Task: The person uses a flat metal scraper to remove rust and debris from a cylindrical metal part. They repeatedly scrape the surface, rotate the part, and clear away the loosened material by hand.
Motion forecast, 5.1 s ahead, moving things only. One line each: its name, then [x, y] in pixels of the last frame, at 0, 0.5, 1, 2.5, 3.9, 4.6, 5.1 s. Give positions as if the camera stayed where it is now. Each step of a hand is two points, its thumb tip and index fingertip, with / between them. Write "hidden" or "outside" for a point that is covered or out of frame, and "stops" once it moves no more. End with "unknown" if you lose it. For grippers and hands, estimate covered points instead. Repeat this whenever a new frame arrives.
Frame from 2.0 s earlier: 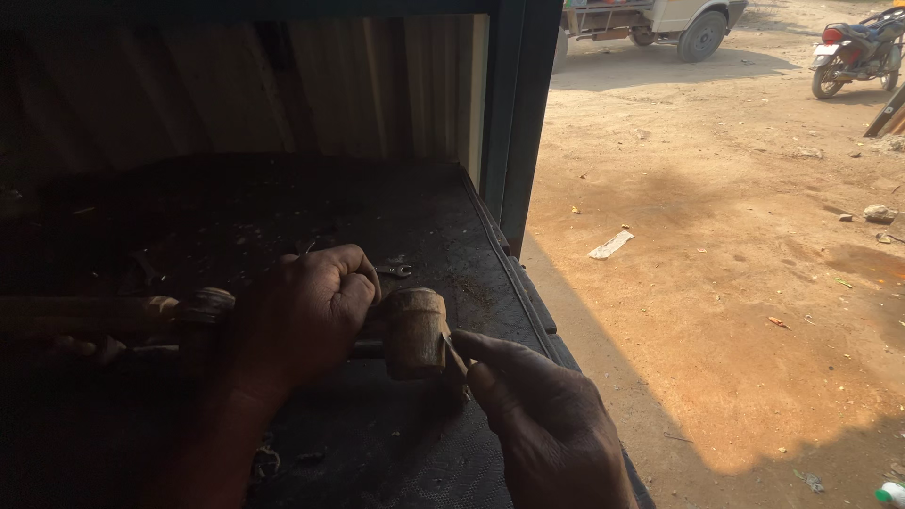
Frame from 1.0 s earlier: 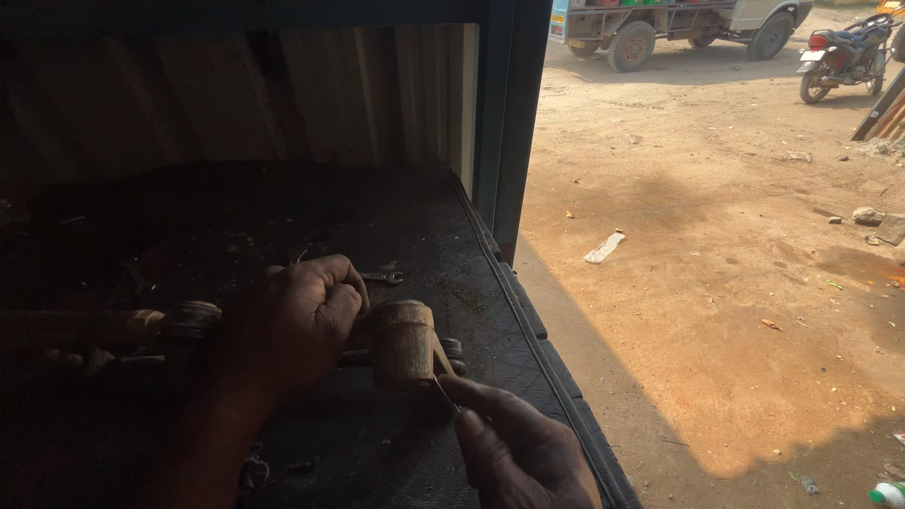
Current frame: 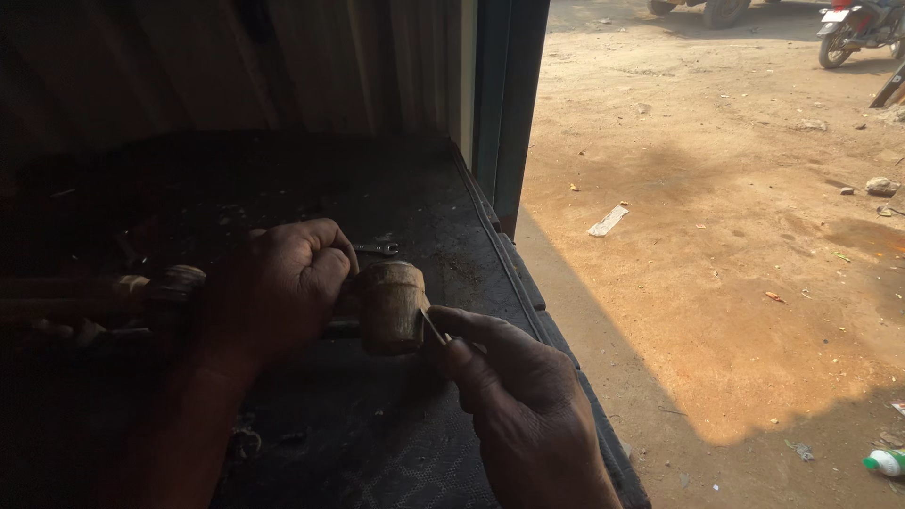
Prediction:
flat metal scraper blade: [436, 329] [436, 330] [499, 315] [402, 325] [447, 351] [442, 355] [448, 346]
rusty metal linkage with cylindrical hub and rods: [390, 308] [393, 312] [383, 306] [363, 319] [400, 320] stops
left hand: [336, 256]/[343, 277] [344, 259]/[352, 275] [330, 253]/[337, 273] [313, 262]/[319, 283] [335, 268]/[339, 284] [340, 266]/[342, 281] [341, 266]/[340, 295]
right hand: [461, 363]/[449, 340] [443, 324]/[428, 294] [518, 335]/[515, 308] [421, 355]/[407, 318] [452, 315]/[460, 274] [443, 309]/[460, 263] [447, 302]/[451, 260]

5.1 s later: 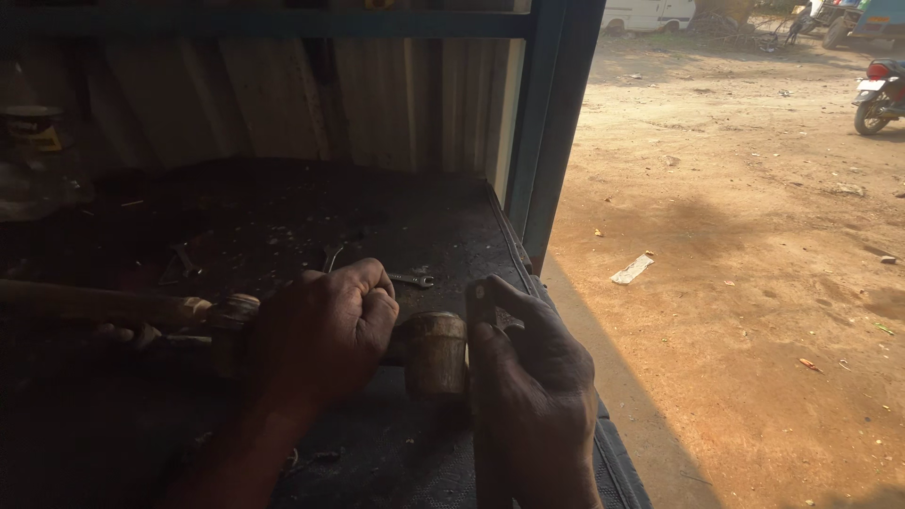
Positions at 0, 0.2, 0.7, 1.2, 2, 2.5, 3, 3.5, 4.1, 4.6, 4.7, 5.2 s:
flat metal scraper blade: [481, 382] [472, 380] [479, 376] [494, 410] [493, 405] [524, 421] [520, 413] [497, 394] [505, 388] [506, 412] [496, 406] [510, 419]
rusty metal linkage with cylindrical hub and rods: [434, 353] [435, 349] [442, 353] [440, 350] [444, 348] [446, 334] [448, 332] [447, 337] [451, 340] [451, 334] [451, 339] [443, 338]
left hand: [384, 294]/[379, 321] [389, 294]/[389, 308] [388, 294]/[391, 308] [385, 291]/[389, 307] [398, 290]/[397, 296] [395, 279]/[401, 289] [402, 274]/[401, 285] [402, 276]/[398, 280] [398, 278]/[400, 284] [395, 279]/[394, 294] [402, 279]/[399, 283] [390, 284]/[392, 297]
right hand: [484, 338]/[489, 298] [465, 324]/[478, 278] [477, 321]/[489, 283] [473, 314]/[481, 290] [466, 318]/[481, 278] [467, 313]/[482, 279] [447, 298]/[461, 266] [461, 308]/[477, 268] [478, 301]/[495, 279] [481, 313]/[488, 277] [491, 322]/[494, 284] [522, 368]/[519, 328]

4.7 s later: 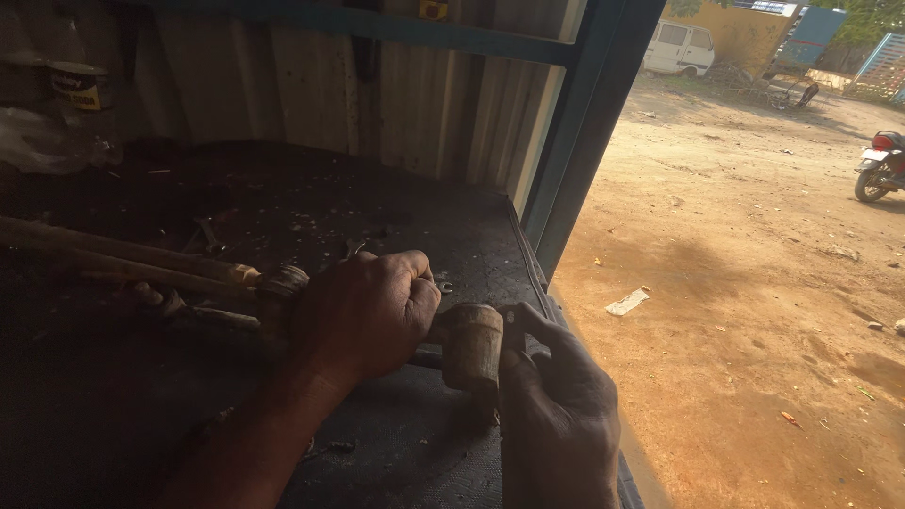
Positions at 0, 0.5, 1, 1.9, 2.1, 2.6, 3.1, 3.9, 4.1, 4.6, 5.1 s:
flat metal scraper blade: [511, 417] [517, 432] [487, 434] [476, 442] [491, 441] [490, 458] [481, 452] [480, 454] [490, 473] [493, 473] [476, 457]
rusty metal linkage with cylindrical hub and rods: [471, 346] [462, 344] [446, 352] [441, 352] [441, 349] [444, 349] [442, 349] [442, 347] [445, 349] [445, 348] [445, 335]
left hand: [432, 281]/[425, 285] [419, 285]/[416, 298] [410, 287]/[402, 307] [399, 290]/[395, 306] [404, 289]/[394, 306] [408, 281]/[404, 295] [404, 284]/[402, 298] [403, 286]/[398, 302] [408, 286]/[400, 301] [406, 283]/[402, 297] [404, 276]/[399, 293]
right hand: [516, 334]/[519, 298] [536, 384]/[534, 344] [502, 373]/[505, 325] [500, 379]/[509, 331] [500, 363]/[506, 326] [490, 362]/[498, 316] [495, 380]/[509, 333] [498, 394]/[503, 345] [498, 397]/[503, 351] [497, 391]/[507, 344] [492, 380]/[510, 328]

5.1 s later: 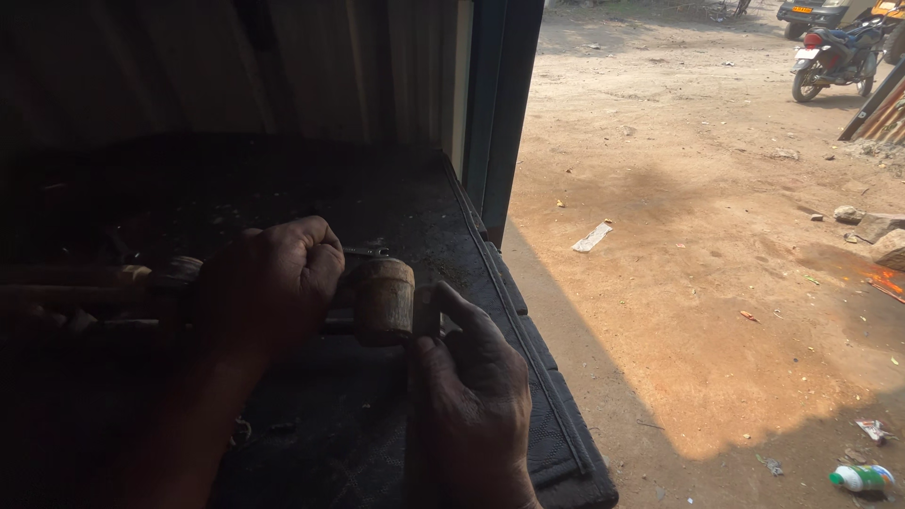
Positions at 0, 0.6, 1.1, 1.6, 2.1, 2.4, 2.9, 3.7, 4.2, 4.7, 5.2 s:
flat metal scraper blade: [419, 410] [485, 367] [488, 361] [497, 361] [522, 352] [528, 369] [536, 361] [551, 406] [564, 371] [545, 345] [523, 347]
rusty metal linkage with cylindrical hub and rods: [383, 300] [406, 231] [422, 238] [419, 237] [418, 254] [405, 295] [405, 305] [411, 303] [408, 302] [406, 297] [401, 298]
left hand: [324, 249]/[326, 267] [351, 189]/[346, 208] [372, 224]/[369, 215] [478, 326]/[423, 248] [455, 312]/[415, 275] [419, 360]/[399, 331] [305, 266]/[305, 278] [399, 261]/[391, 242] [404, 259]/[397, 238] [411, 311]/[417, 275] [402, 342]/[421, 278]
right hand: [423, 335]/[438, 281] [492, 315]/[503, 294] [497, 324]/[505, 301] [523, 305]/[519, 299] [532, 303]/[527, 292] [557, 309]/[544, 291] [541, 286]/[524, 258] [495, 397]/[503, 410] [464, 359]/[498, 374] [452, 342]/[485, 340] [418, 330]/[442, 328]

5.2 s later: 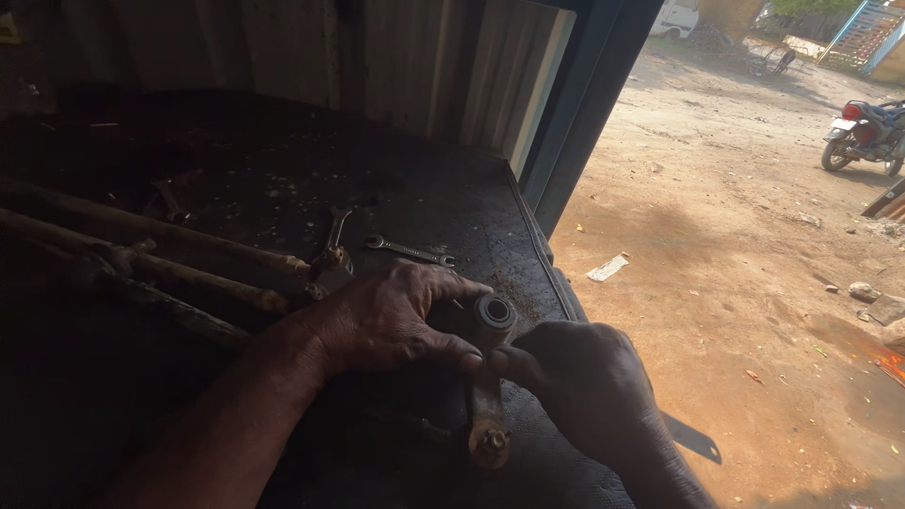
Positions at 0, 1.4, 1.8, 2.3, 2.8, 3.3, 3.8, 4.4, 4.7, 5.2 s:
flat metal scraper blade: [601, 396] [599, 409] [589, 385] [580, 400] [578, 403] [579, 402] [583, 398] [592, 397] [601, 366] [633, 360]
left hand: [479, 370]/[495, 298] [461, 394]/[481, 311] [474, 353]/[479, 311] [473, 367]/[488, 313] [474, 361]/[475, 305] [472, 357]/[472, 306] [469, 361]/[479, 312] [481, 373]/[482, 321] [480, 364]/[473, 313] [240, 365]/[212, 304]
right hand: [487, 355]/[506, 355] [503, 372]/[498, 367] [503, 340]/[513, 342] [498, 349]/[506, 347] [503, 346]/[511, 348] [504, 346]/[513, 349] [506, 351]/[507, 345] [509, 371]/[506, 358] [527, 345]/[531, 326] [578, 300]/[584, 289]

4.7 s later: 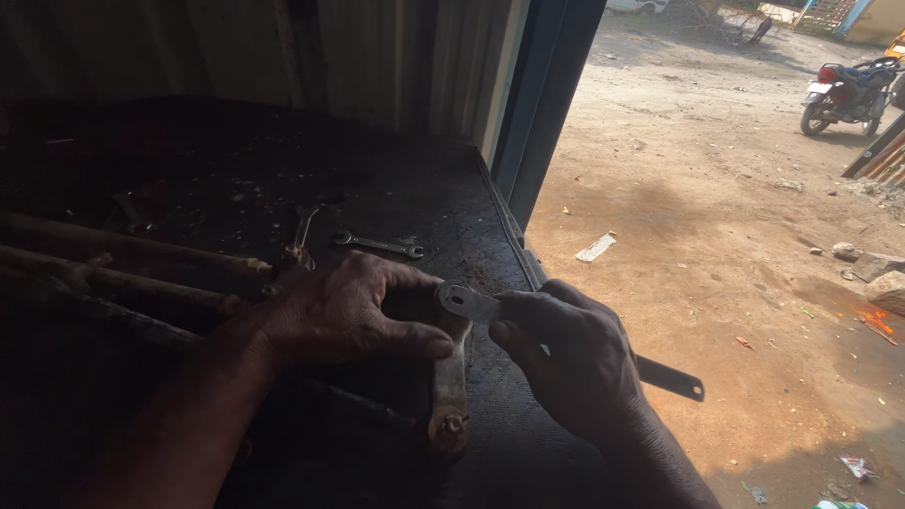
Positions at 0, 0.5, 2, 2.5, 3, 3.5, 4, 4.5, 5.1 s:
flat metal scraper blade: [568, 342] [599, 334] [543, 305] [541, 304] [539, 304] [538, 303] [538, 304] [613, 315] outside
rusty metal linkage with cylindrical hub and rods: [452, 318] [449, 307] [449, 307] [449, 307] [449, 307] [449, 307] [449, 307] [449, 307] [452, 299]
dirty wad of cotton rag: [245, 451] [245, 451] [351, 397] [463, 411] [377, 247] [386, 392] [287, 404] [359, 417] [388, 403]
left hand: [447, 350]/[443, 301] [210, 371]/[180, 314] [353, 419]/[367, 394] [477, 438]/[474, 386] [423, 213]/[432, 231] [385, 438]/[409, 399] [277, 432]/[305, 382] [361, 449]/[367, 412] [433, 449]/[414, 395]
right hand: [495, 328]/[500, 309] [541, 279]/[548, 269] [462, 245]/[473, 245] [457, 247]/[471, 245] [459, 242]/[469, 240] [455, 243]/[467, 239] [458, 246]/[469, 235] [499, 243]/[498, 229] [504, 439]/[492, 403]

